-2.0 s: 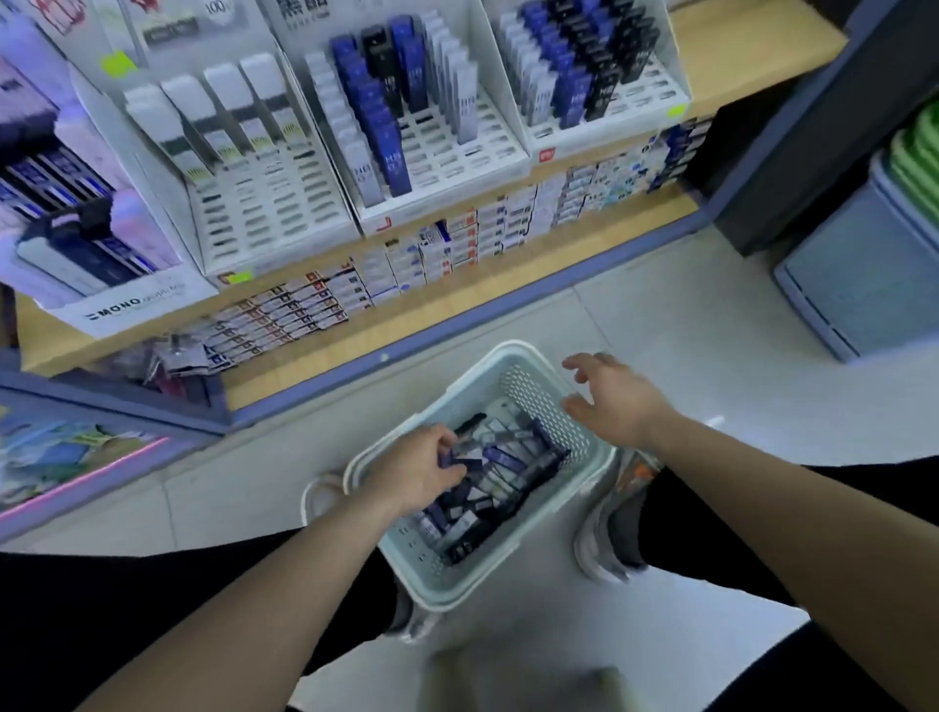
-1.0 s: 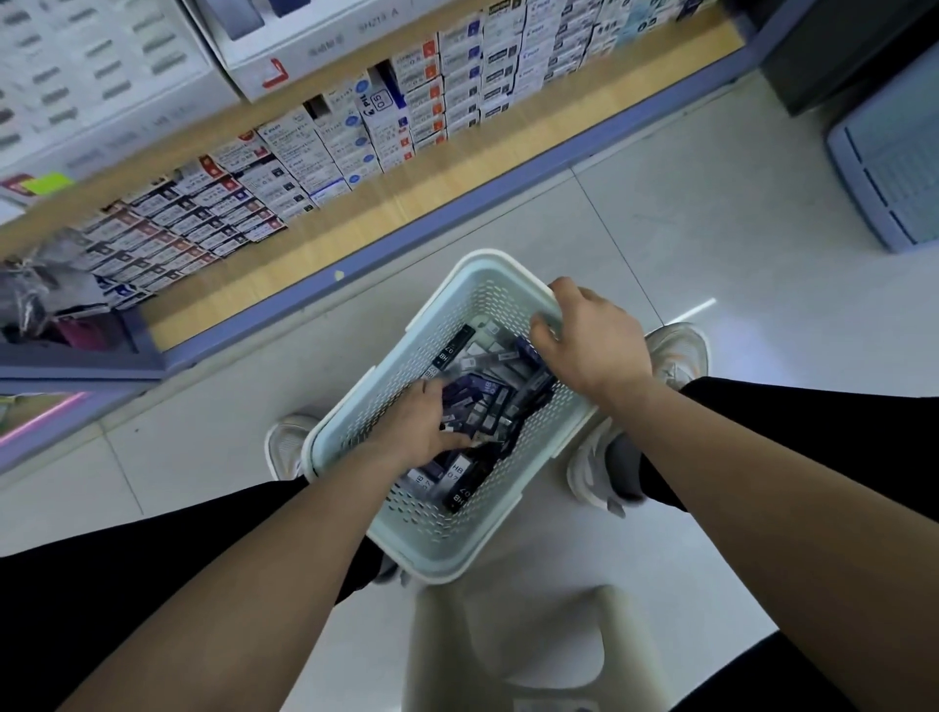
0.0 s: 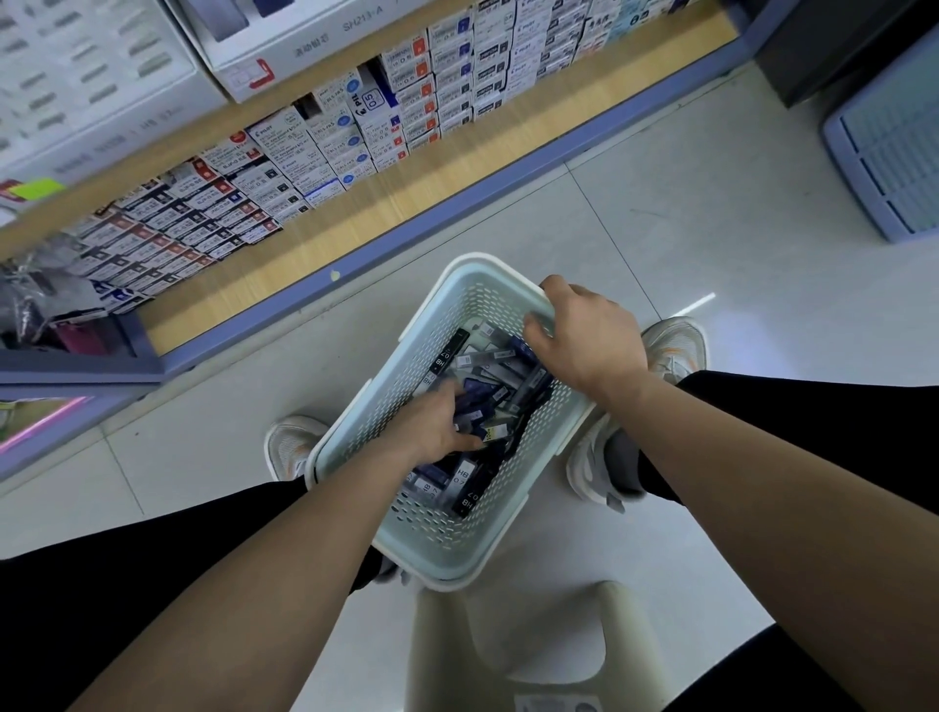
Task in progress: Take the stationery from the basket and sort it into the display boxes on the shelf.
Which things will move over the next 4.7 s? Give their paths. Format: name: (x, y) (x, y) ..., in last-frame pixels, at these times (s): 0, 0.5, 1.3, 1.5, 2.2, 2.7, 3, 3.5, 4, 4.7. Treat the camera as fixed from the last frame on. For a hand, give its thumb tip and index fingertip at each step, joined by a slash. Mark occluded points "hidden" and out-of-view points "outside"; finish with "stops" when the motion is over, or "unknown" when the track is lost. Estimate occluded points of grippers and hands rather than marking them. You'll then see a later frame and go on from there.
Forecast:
pale green plastic basket: (461, 421) (461, 423) (462, 433) (472, 374) stops
bunch of blue, white and grey lead cases: (472, 408) (467, 403) (441, 397) (420, 402) (456, 366) (454, 339) (426, 319) (355, 282) (414, 238) outside
blue lead case: hidden hidden (456, 446) (458, 467) (524, 439) (516, 381) (547, 345) (520, 355) (534, 285) outside
white-capped lead case with yellow label: hidden hidden hidden hidden (493, 375) (479, 352) (447, 334) (388, 293) (453, 268) outside
left hand: (487, 446)/(463, 389) (470, 422)/(453, 390) (446, 390)/(434, 380) (428, 396)/(425, 382) (471, 374)/(471, 357) (481, 355)/(478, 338) (448, 336)/(457, 322) (387, 298)/(385, 273) (456, 269)/(436, 199) outside
right hand: (532, 310)/(550, 302) (532, 310)/(548, 301) (524, 326)/(537, 276) (477, 414)/(513, 342) (496, 394)/(461, 356) (522, 349)/(486, 363) (553, 306)/(505, 328) (514, 367)/(528, 346) (537, 226)/(587, 110) outside

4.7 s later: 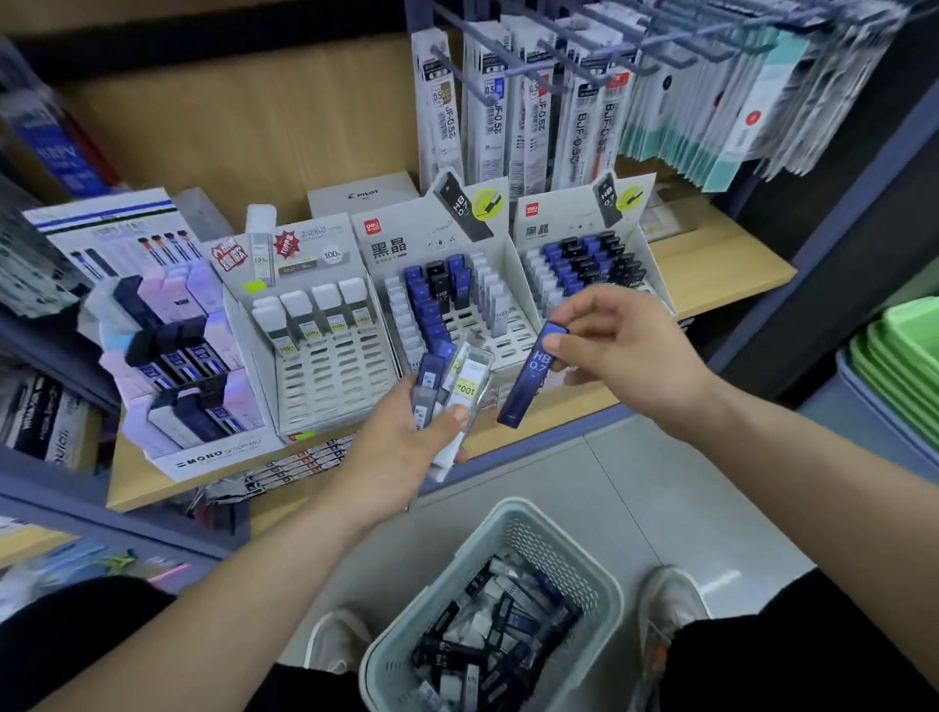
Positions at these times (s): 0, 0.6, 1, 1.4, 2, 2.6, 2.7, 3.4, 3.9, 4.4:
bunch of blue, white and grey lead cases: (450, 393) (414, 322) (405, 326) (393, 328) (448, 342) (401, 327) (397, 327) (272, 375) (186, 396) (183, 389)
blue lead case: (531, 376) (479, 274) (467, 287) (458, 281) (455, 282) (455, 282) (455, 282) hidden hidden hidden
white-capped lead case with yellow label: (459, 404) (410, 303) (392, 304) (381, 314) (443, 331) (452, 346) (435, 361) (277, 316) (219, 326) (223, 325)
white-capped lead case with yellow label: hidden hidden hidden hidden hidden (404, 302) (401, 302) (283, 356) (195, 371) (192, 366)
left hand: (462, 404)/(460, 393) (424, 334)/(422, 321) (415, 337)/(411, 324) (401, 338)/(400, 324) (465, 363)/(461, 342) (422, 345)/(409, 323) (421, 347)/(405, 323) (299, 398)/(282, 367) (215, 417)/(201, 399) (212, 412)/(198, 396)
right hand: (549, 339)/(555, 331) (493, 258)/(493, 250) (477, 290)/(470, 283) (467, 273)/(463, 269) (470, 325)/(483, 343) (474, 362)/(444, 358) (463, 377)/(451, 358) (373, 299)/(359, 270) (307, 304)/(301, 298) (296, 304)/(286, 297)

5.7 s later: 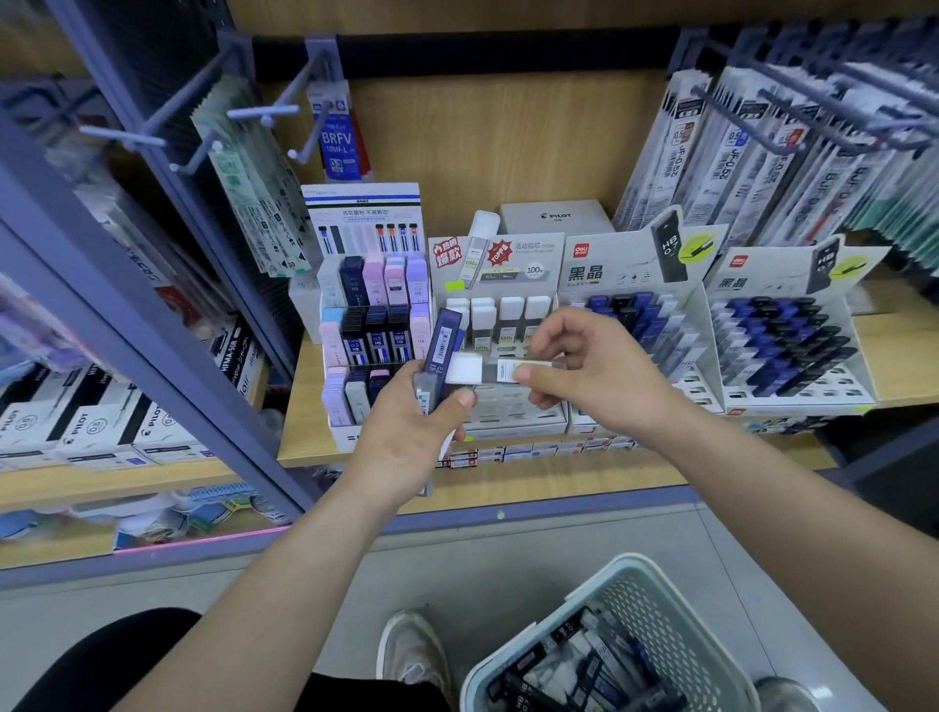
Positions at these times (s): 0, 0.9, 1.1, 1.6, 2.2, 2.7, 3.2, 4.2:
bunch of blue, white and grey lead cases: (436, 367) (445, 383) (448, 387) (451, 385) (459, 393) (443, 384) (437, 386) (513, 399)
white-capped lead case with yellow label: (499, 370) (524, 318) (518, 322) (509, 324) stops
blue lead case: (440, 349) (442, 369) (446, 373) (450, 371) (464, 374) (496, 375) (485, 393) (685, 348)
blue lead case: hidden hidden hidden hidden hidden (456, 357) (454, 352) (518, 389)
left hand: (464, 386)/(460, 371) (463, 398)/(461, 383) (465, 404)/(463, 390) (469, 404)/(467, 387) (481, 408)/(478, 395) (469, 391)/(469, 378) (464, 386)/(458, 375) (529, 411)/(521, 398)
right hand: (515, 371)/(533, 353) (532, 303)/(538, 292) (524, 309)/(533, 299) (520, 309)/(515, 302) (468, 355)/(458, 338) (514, 393)/(516, 366) (513, 401)/(498, 402) (693, 317)/(705, 297)

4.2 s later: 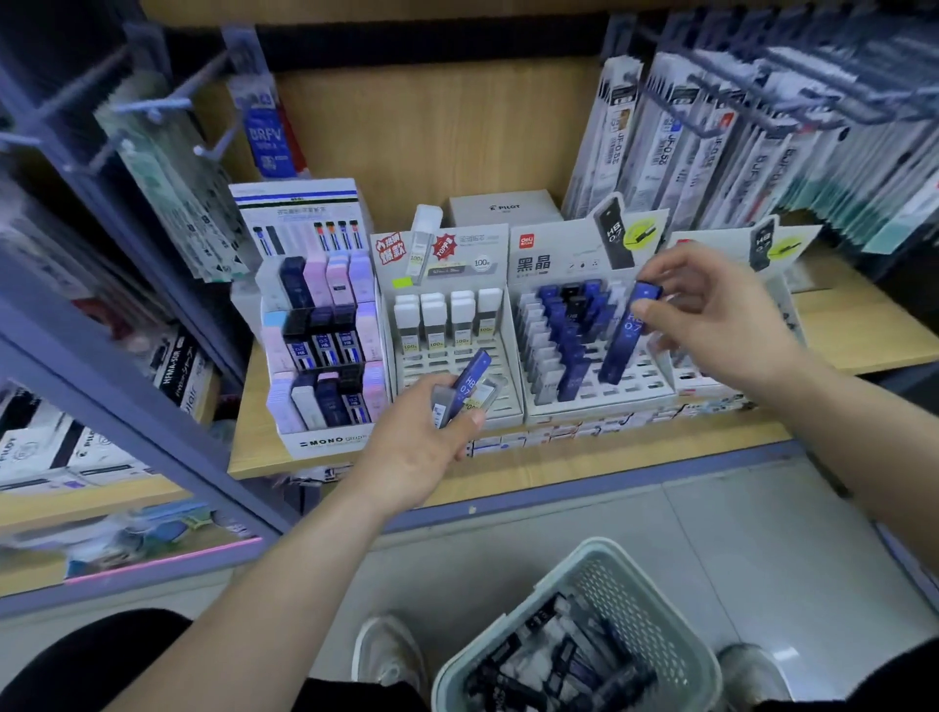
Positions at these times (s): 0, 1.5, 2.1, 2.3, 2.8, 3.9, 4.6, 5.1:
bunch of blue, white and grey lead cases: (464, 393) (508, 393) (493, 391) (501, 388) (498, 388) hidden hidden hidden
blue lead case: (468, 383) (522, 381) (633, 290) (637, 317) (619, 338) hidden hidden hidden
white-capped lead case with yellow label: (483, 396) hidden (505, 392) (514, 387) (510, 388) (536, 378) (537, 406) (546, 339)
clear grey lead case: (440, 407) (491, 395) (474, 393) (480, 391) (474, 392) (473, 390) (469, 385) (432, 405)
left hand: (479, 405)/(472, 392) (531, 400)/(529, 383) (516, 390)/(513, 372) (522, 389)/(520, 370) (514, 392)/(511, 373) (511, 392)/(512, 370) (512, 381)/(507, 366) (449, 410)/(451, 397)
right hand: (634, 302)/(643, 282) (532, 367)/(529, 360) (663, 279)/(677, 265) (659, 299)/(660, 288) (628, 334)/(621, 325) (579, 363)/(581, 353) (543, 413)/(528, 342) (551, 316)/(562, 290)

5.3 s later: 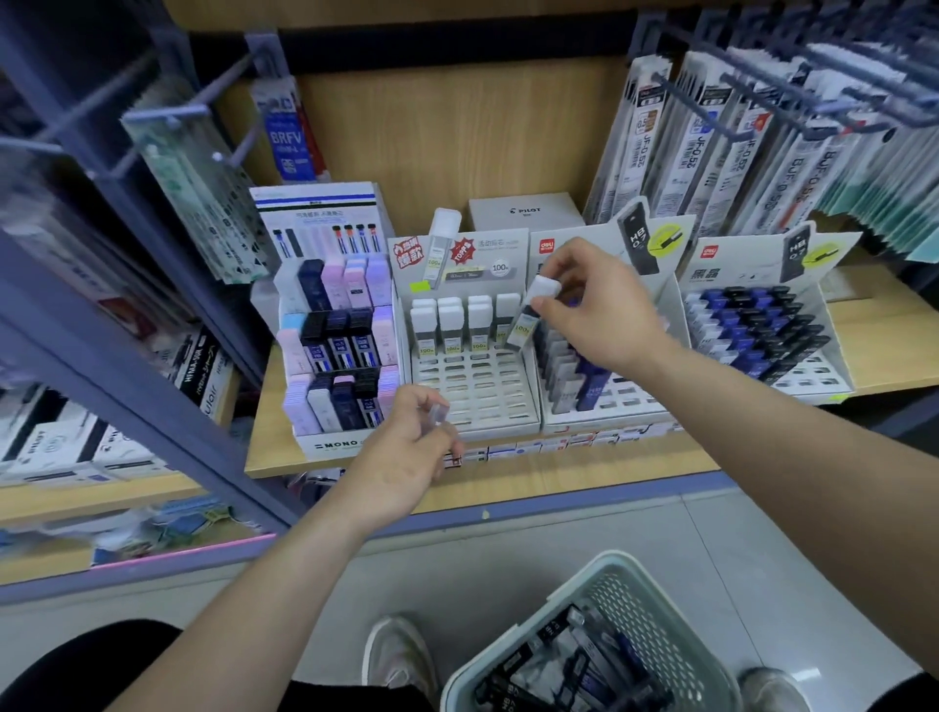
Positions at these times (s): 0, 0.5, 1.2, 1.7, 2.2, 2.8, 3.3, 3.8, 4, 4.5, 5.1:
pale green plastic basket: (590, 652) (590, 652) (590, 652) (590, 652) (590, 652) (590, 652) (590, 652) (590, 652) (590, 652) (590, 652) outside
white-capped lead case with yellow label: (530, 313) (512, 322) (504, 323) (505, 321) (505, 321) (505, 321) (505, 321) (505, 321) (505, 321) (505, 321) hidden
clear grey lead case: (434, 418) (427, 410) (434, 394) (498, 389) (558, 395) (658, 432) (681, 364) (666, 367) stops
left hand: (446, 426)/(447, 411) (448, 416)/(451, 396) (439, 413)/(449, 379) (497, 402)/(492, 371) (563, 397)/(544, 362) (668, 433)/(663, 412) (653, 458)/(643, 405) (643, 459)/(634, 406) (641, 459)/(633, 407) (594, 561)/(590, 523) (598, 709)/(594, 642)
right hand: (536, 299)/(545, 284) (515, 315)/(521, 305) (512, 302)/(506, 296) (509, 376)/(506, 372) (601, 410)/(602, 437) (680, 397)/(686, 383) (712, 348)/(714, 342) (694, 354)/(682, 350) (678, 353)/(664, 348) (691, 536)/(684, 501) (683, 624)/(679, 617)

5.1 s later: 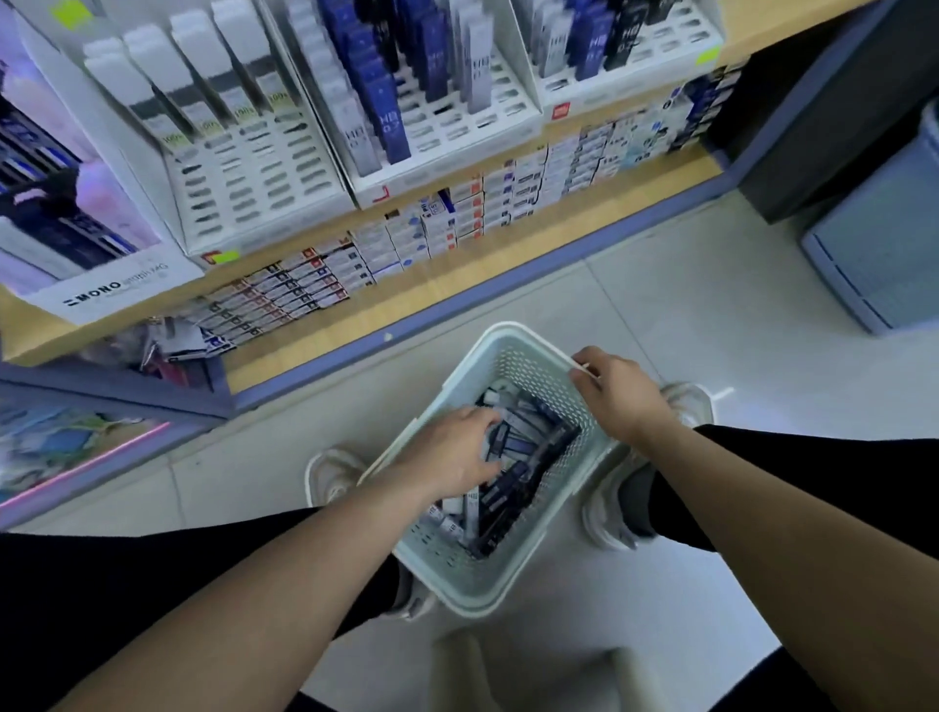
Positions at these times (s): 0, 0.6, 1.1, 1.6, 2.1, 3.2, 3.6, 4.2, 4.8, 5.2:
pale green plastic basket: (489, 470) (514, 428) (510, 426) (510, 428) (510, 428) (513, 463) stops
bunch of grey and blue lead cases: hidden hidden hidden hidden (542, 413) (500, 387) (514, 377) (519, 374) (510, 361) (509, 358)
clear grey lead case: hidden hidden hidden hidden hidden (493, 340) (514, 339) (531, 342) (556, 336) (578, 333)
left hand: (505, 461)/(499, 411) (532, 422)/(524, 360) (543, 414)/(529, 376) (549, 430)/(527, 390) (548, 435)/(533, 406) (530, 383)/(513, 355) (540, 381)/(523, 343) (552, 382)/(532, 337) (540, 363)/(525, 326) (532, 357)/(526, 321)
right hand: (573, 368)/(572, 365) (558, 318)/(576, 340) (556, 317)/(576, 339) (555, 317)/(574, 338) (554, 316)/(573, 338) (538, 367)/(536, 378) (545, 348)/(549, 356) (531, 339)/(550, 350) (557, 324)/(569, 335) (570, 320)/(578, 317)

